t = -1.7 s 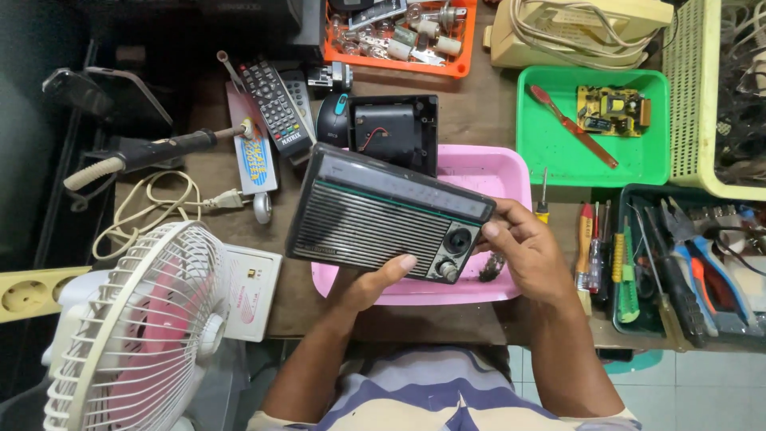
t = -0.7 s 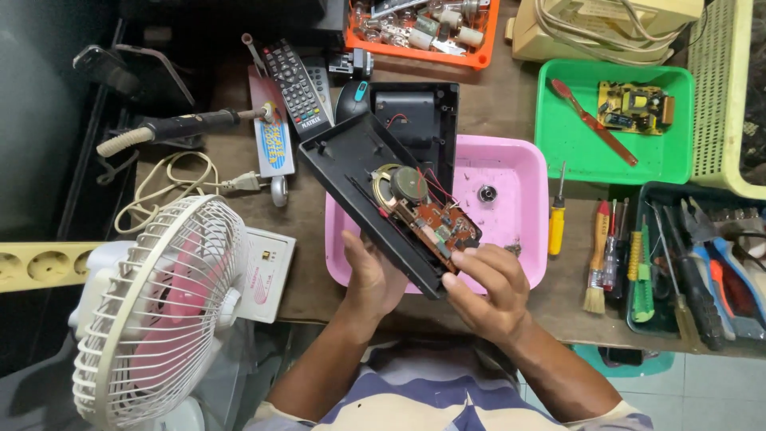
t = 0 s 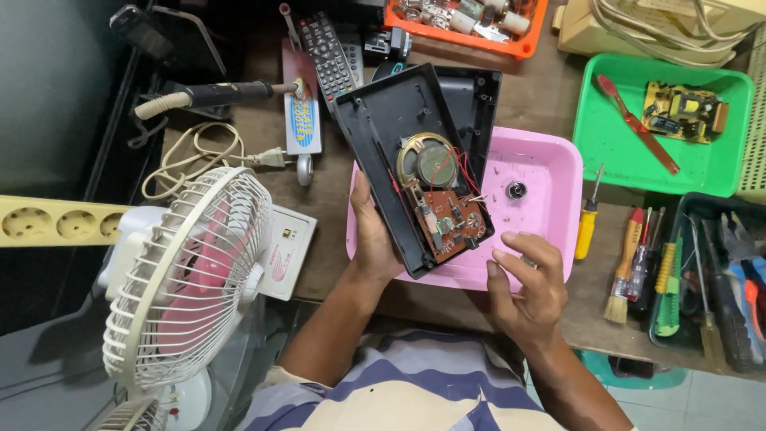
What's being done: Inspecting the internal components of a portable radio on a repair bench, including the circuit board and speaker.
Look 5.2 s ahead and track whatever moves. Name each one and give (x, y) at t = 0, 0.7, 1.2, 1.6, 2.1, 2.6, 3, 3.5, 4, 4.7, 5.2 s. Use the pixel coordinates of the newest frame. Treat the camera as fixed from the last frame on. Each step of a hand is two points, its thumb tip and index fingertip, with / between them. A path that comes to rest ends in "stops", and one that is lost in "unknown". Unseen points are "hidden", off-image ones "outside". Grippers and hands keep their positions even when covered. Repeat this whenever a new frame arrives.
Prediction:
portable radio front half with speaker and circuit board: (414, 171) (430, 176) (445, 180) (449, 180) (452, 183) (451, 182) (450, 181) (450, 178) (455, 183) (454, 176) (455, 176)
left hand: (359, 166)/(423, 149) (387, 153)/(446, 165) (393, 176)/(462, 173) (410, 179)/(463, 176) (413, 175)/(467, 174) (412, 171)/(461, 178) (407, 166)/(459, 172) (409, 162)/(459, 168) (406, 169)/(447, 196) (414, 161)/(469, 171) (422, 178)/(478, 185)
right hand: (491, 261)/(495, 252) (505, 245)/(509, 234) (461, 206)/(455, 192) (468, 194)/(439, 184) (471, 196)/(438, 191) (469, 193)/(437, 191) (464, 190)/(436, 191) (467, 178)/(449, 170) (459, 189)/(447, 176) (444, 202)/(440, 182) (461, 195)/(456, 178)

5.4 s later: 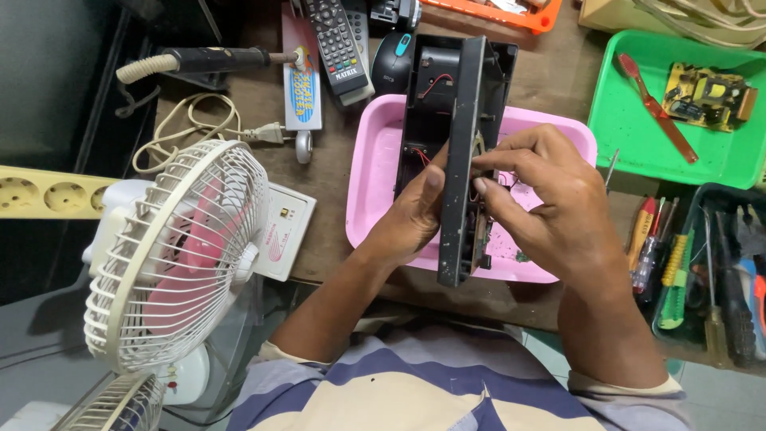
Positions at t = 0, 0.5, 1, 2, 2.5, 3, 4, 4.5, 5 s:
portable radio front half with speaker and circuit board: (469, 160) (510, 167) (515, 165) (504, 175) (509, 185) (525, 178) (524, 173) stops
left hand: (433, 169)/(485, 133) (495, 213)/(474, 122) (505, 223)/(448, 116) (508, 239)/(438, 128) (522, 256)/(454, 137) (540, 258)/(463, 142) (535, 251)/(460, 137) stops
right hand: (482, 180)/(477, 161) (534, 184)/(532, 167) (554, 170)/(550, 167) (537, 193)/(537, 183) (531, 210)/(525, 206) (545, 206)/(539, 210) (534, 205)/(533, 207) stops

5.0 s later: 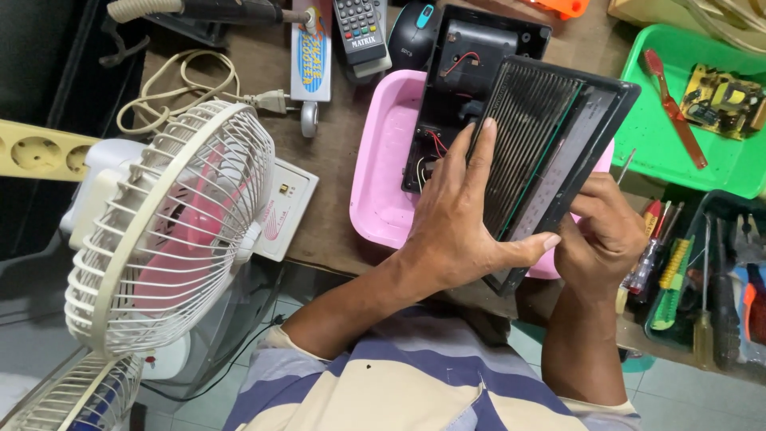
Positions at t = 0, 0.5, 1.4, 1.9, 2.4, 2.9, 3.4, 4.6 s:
portable radio front half with speaker and circuit board: (547, 164) (542, 165) (463, 144) (447, 146) (468, 139) (467, 141) (469, 158) (471, 171)
left hand: (550, 246)/(487, 120) (543, 243)/(486, 118) (421, 176)/(478, 139) (405, 179)/(477, 139) (412, 164)/(487, 153) (432, 143)/(492, 159) (435, 128)/(487, 163) (438, 145)/(473, 172)
right hand: (555, 196)/(550, 197) (553, 198)/(548, 198) outside outside/(669, 404) (469, 208)/(477, 169) (471, 192)/(484, 156) (472, 191)/(489, 165) (462, 216)/(487, 169)

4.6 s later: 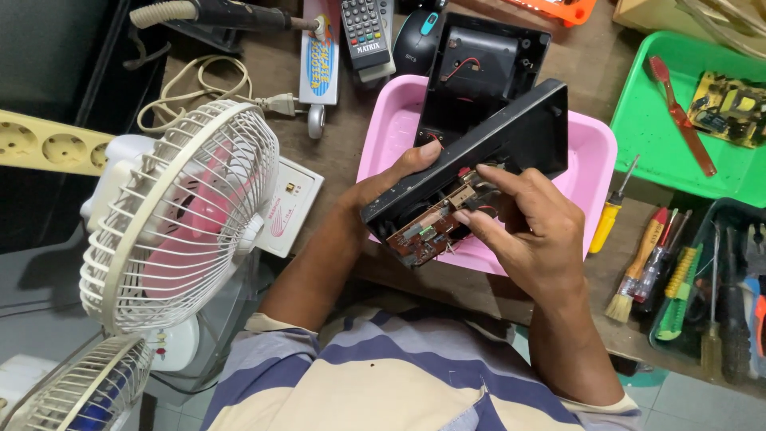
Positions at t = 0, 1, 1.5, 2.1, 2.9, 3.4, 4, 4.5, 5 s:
portable radio front half with speaker and circuit board: (469, 170) (462, 162) (455, 132) (465, 133) (450, 141) (424, 144) (405, 134) (402, 128) (425, 141)
yellow-handled screwdriver: (613, 208) (613, 208) (613, 208) (613, 208) (613, 208) (613, 208) (610, 206) (620, 188) (531, 160)
left hand: (436, 145)/(472, 171) (429, 126)/(484, 172) (423, 123)/(428, 151) (436, 119)/(444, 153) (448, 191)/(446, 149) (424, 200)/(418, 165) (401, 179)/(397, 167) (403, 187)/(397, 164) (423, 189)/(415, 161)
right hand: (459, 214)/(483, 168) (490, 197)/(505, 173) (494, 239)/(489, 238) (497, 226)/(480, 222) (492, 230)/(478, 222) (543, 220)/(537, 208) (611, 214)/(622, 204) (599, 197)/(603, 183) (509, 160)/(534, 155)

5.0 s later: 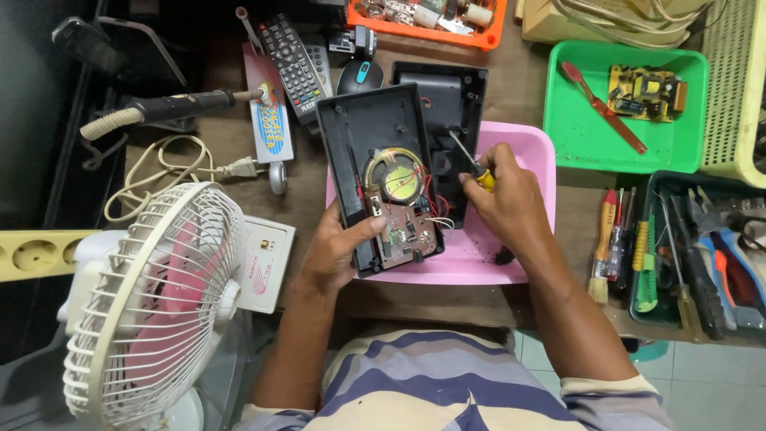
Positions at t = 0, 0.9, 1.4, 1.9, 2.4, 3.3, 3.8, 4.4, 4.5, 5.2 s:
portable radio front half with speaker and circuit board: (381, 180) (419, 179) (419, 181) (427, 181) (430, 182) (432, 181) (431, 181) (426, 180) stops
yellow-handled screwdriver: (482, 175) (532, 219) (521, 238) (480, 245) (475, 245) (483, 243) (478, 237) (463, 227) stops
left hand: (388, 224)/(376, 199) (431, 226)/(422, 190) (433, 226)/(419, 188) (442, 230)/(428, 198) (443, 230)/(433, 198) (449, 230)/(436, 190) (449, 226)/(434, 185) (444, 225)/(430, 187) stops
right hand: (463, 179)/(484, 170) (539, 239)/(540, 209) (520, 254)/(529, 237) (484, 267)/(486, 241) (484, 266)/(487, 243) (494, 260)/(494, 240) (506, 259)/(483, 242) (508, 220)/(501, 242) (508, 232)/(501, 234) (493, 226)/(505, 250)

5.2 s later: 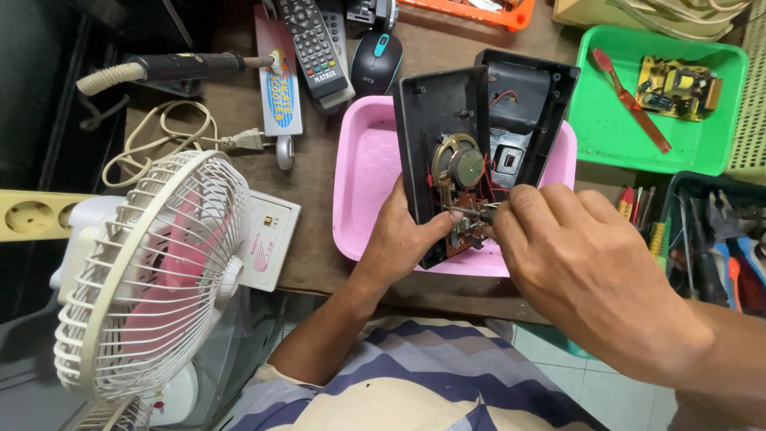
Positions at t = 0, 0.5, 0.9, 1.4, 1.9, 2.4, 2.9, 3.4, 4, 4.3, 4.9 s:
right hand: (518, 216)/(528, 242) (532, 209)/(529, 235) (517, 218)/(533, 239) (488, 220)/(532, 218) (524, 213)/(523, 212) (519, 208)/(530, 243) (512, 207)/(517, 216) (516, 223)/(492, 196) (503, 214)/(497, 215) (509, 226)/(497, 200) (491, 209)/(487, 212)

